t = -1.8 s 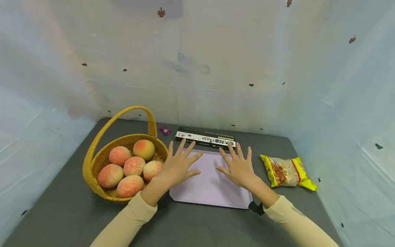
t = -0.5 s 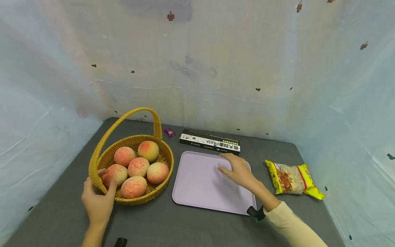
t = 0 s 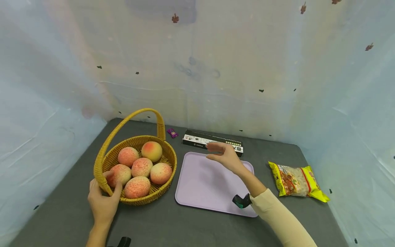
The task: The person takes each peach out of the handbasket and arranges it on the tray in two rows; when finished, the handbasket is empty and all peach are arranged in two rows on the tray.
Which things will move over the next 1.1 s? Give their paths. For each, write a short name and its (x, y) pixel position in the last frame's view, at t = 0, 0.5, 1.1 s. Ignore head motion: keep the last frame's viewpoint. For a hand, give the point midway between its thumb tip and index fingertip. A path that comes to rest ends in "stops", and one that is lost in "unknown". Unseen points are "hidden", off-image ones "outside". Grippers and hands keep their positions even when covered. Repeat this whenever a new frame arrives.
right hand: (204, 151) (181, 143) (149, 144)

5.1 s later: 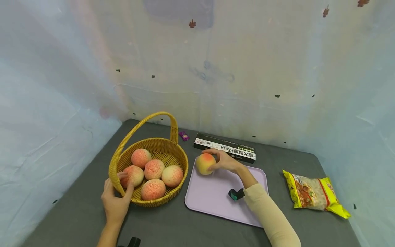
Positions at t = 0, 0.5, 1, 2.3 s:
right hand: (203, 161) (202, 161) (201, 161) (171, 160)

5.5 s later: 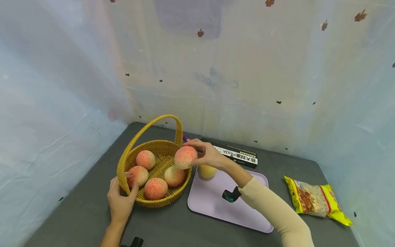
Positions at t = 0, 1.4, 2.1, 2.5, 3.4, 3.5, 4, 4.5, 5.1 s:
pink speckled peach: (185, 157) (235, 171) (233, 171) stops
pink speckled peach: (175, 176) (175, 176) (175, 176) (175, 176) (175, 176) (175, 176) (175, 176) (173, 174) (165, 166)
right hand: (183, 155) (232, 169) (230, 170) (230, 171) (222, 156) (216, 153) (181, 161) (169, 171) (161, 160)

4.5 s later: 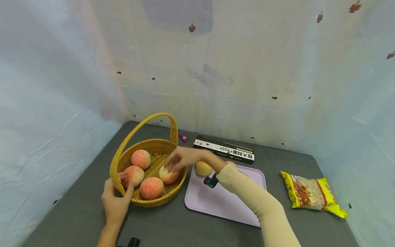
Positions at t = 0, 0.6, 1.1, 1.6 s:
pink speckled peach: (169, 174) (161, 165) stops
right hand: (165, 170) (157, 160) stops

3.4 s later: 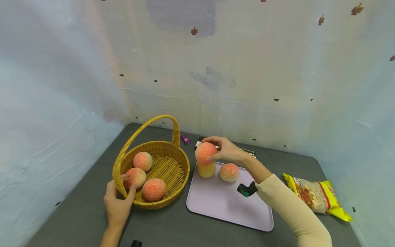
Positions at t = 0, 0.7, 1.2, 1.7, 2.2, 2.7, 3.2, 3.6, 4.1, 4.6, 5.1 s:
pink speckled peach: (206, 154) (243, 163) (257, 172) (256, 179) (254, 180) stops
right hand: (202, 152) (239, 161) (253, 169) (251, 176) (249, 178) (232, 160) (173, 152) (144, 150) (137, 154) (136, 159) (136, 160)

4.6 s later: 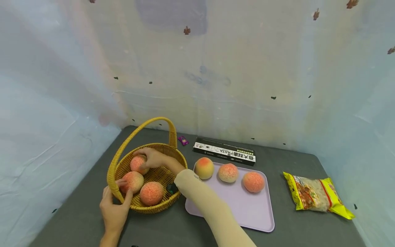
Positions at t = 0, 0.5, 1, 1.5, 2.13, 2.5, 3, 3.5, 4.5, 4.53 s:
pink speckled peach: (139, 165) (139, 165) (140, 166) (140, 165) (140, 154) (149, 154) (166, 162) (182, 172) (202, 188) (202, 189)
right hand: (133, 162) (133, 164) (134, 165) (134, 165) (134, 153) (143, 153) (161, 160) (176, 170) (197, 187) (197, 187)

